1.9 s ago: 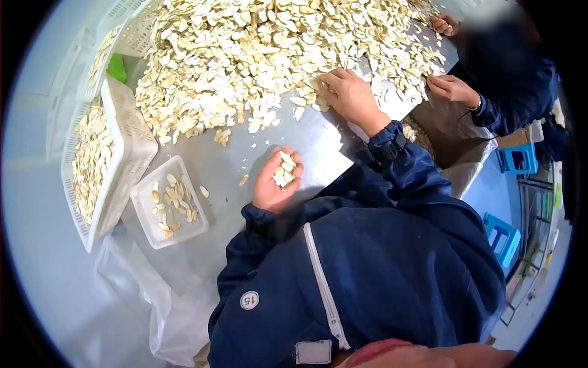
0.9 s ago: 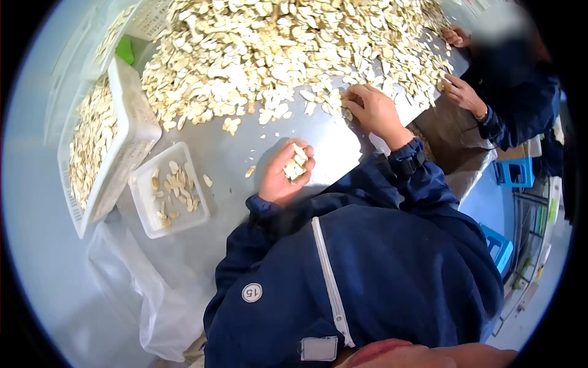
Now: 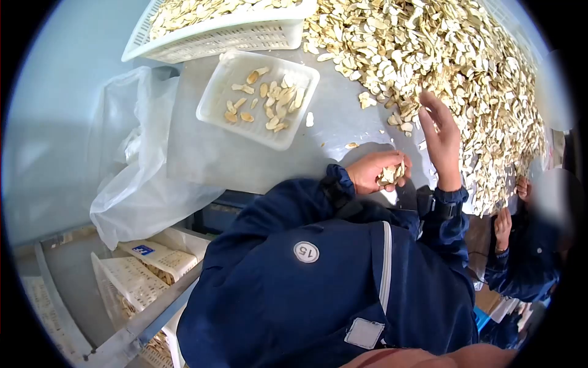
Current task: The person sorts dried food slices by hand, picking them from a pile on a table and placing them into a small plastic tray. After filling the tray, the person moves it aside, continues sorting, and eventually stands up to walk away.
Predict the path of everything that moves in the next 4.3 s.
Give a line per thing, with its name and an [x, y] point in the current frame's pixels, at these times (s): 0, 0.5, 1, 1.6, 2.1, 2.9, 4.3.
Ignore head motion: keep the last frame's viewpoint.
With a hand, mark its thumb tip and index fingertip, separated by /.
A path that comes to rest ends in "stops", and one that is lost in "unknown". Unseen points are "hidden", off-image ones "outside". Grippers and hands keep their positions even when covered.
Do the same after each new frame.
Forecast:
right hand: [422, 112]/[424, 94] [456, 151]/[460, 139] [458, 159]/[459, 152] [442, 159]/[442, 142] [446, 158]/[446, 150] [438, 135]/[440, 131] [465, 160]/[466, 153]

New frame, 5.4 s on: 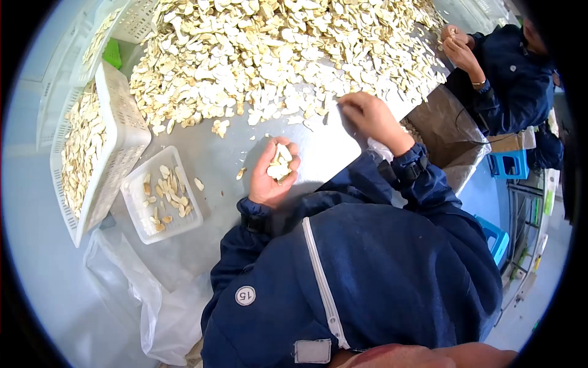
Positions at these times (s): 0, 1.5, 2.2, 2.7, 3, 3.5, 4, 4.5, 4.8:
right hand: [346, 108]/[341, 101] [370, 92]/[373, 81] [397, 64]/[395, 54] [398, 68]/[391, 54] [371, 53]/[369, 42] [353, 92]/[347, 82] [338, 96]/[333, 90] [336, 90]/[332, 83] [342, 95]/[335, 88]

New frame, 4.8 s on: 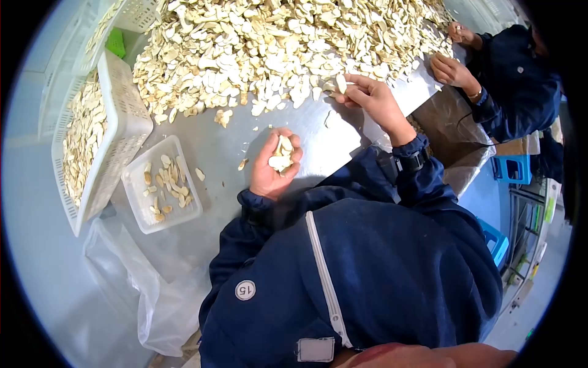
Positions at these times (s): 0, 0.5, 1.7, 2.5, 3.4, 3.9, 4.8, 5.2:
oval pale dried slice: [341, 84] hidden [289, 145] [287, 145] hidden hidden hidden hidden
right hand: [348, 88]/[341, 81] [338, 124]/[330, 111] [331, 121]/[331, 113] [341, 125]/[340, 116] [323, 126]/[319, 116] [343, 86]/[338, 78] [327, 62]/[328, 57] [339, 83]/[340, 75]

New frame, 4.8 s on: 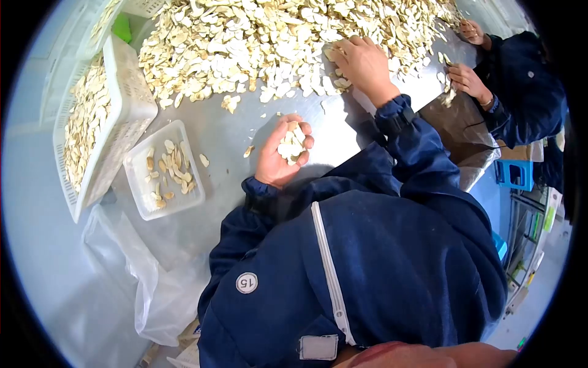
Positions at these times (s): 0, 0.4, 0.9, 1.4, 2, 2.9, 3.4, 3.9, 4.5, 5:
broad pale dried slice: hidden [344, 67] [337, 84] hidden hidden hidden hidden hidden hidden hidden
right hand: [339, 52]/[340, 48] [351, 74]/[352, 66] [346, 86]/[340, 79] [346, 106]/[339, 99] [346, 76]/[341, 67] [343, 82]/[337, 75] [302, 72]/[296, 65] [289, 79]/[280, 69] [309, 82]/[299, 76] [305, 100]/[300, 91]

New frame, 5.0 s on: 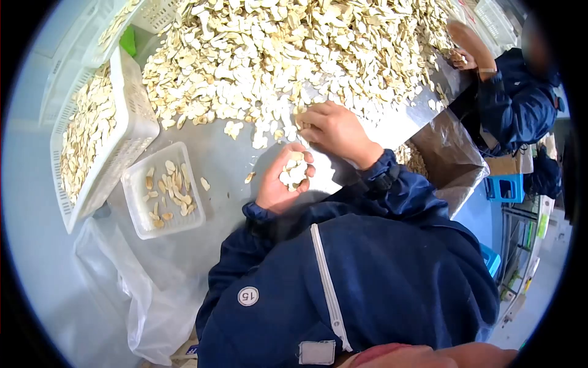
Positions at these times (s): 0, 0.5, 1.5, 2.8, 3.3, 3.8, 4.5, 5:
right hand: [307, 130]/[302, 121] [323, 121]/[325, 121] [341, 91]/[339, 84] [386, 118]/[380, 110] [359, 90]/[359, 86] [364, 93]/[362, 84] [372, 101]/[369, 97] [323, 139]/[318, 127]

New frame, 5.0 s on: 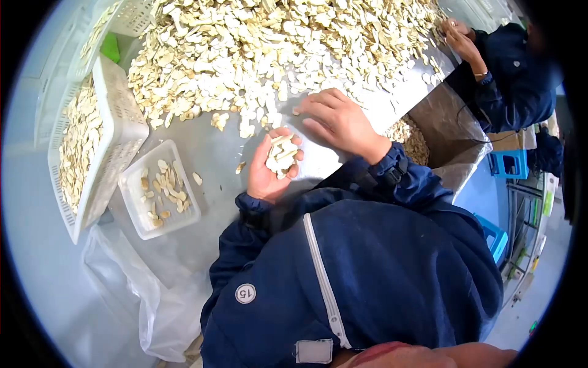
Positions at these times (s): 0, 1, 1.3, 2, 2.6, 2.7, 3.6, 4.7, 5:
handful of pale dried slices: [281, 155] [279, 159] [242, 154] hidden hidden hidden hidden hidden hidden
small pale dried slice: hidden hidden hidden hidden [296, 97] [309, 98] [240, 189] [279, 161] [279, 162]
left hand: [263, 136]/[284, 129] [264, 141]/[283, 134] [222, 140]/[238, 126] [240, 166]/[256, 161] [249, 134]/[253, 120] [263, 136]/[268, 119] [235, 178]/[238, 165] [277, 149]/[285, 134] [277, 149]/[284, 135]
right hand: [308, 122]/[302, 109] [327, 98]/[320, 92] [331, 110]/[323, 104] [325, 104]/[319, 98] [309, 101]/[307, 96] [315, 101]/[310, 91] [287, 116]/[277, 110] [347, 86]/[334, 75] [305, 94]/[308, 92]

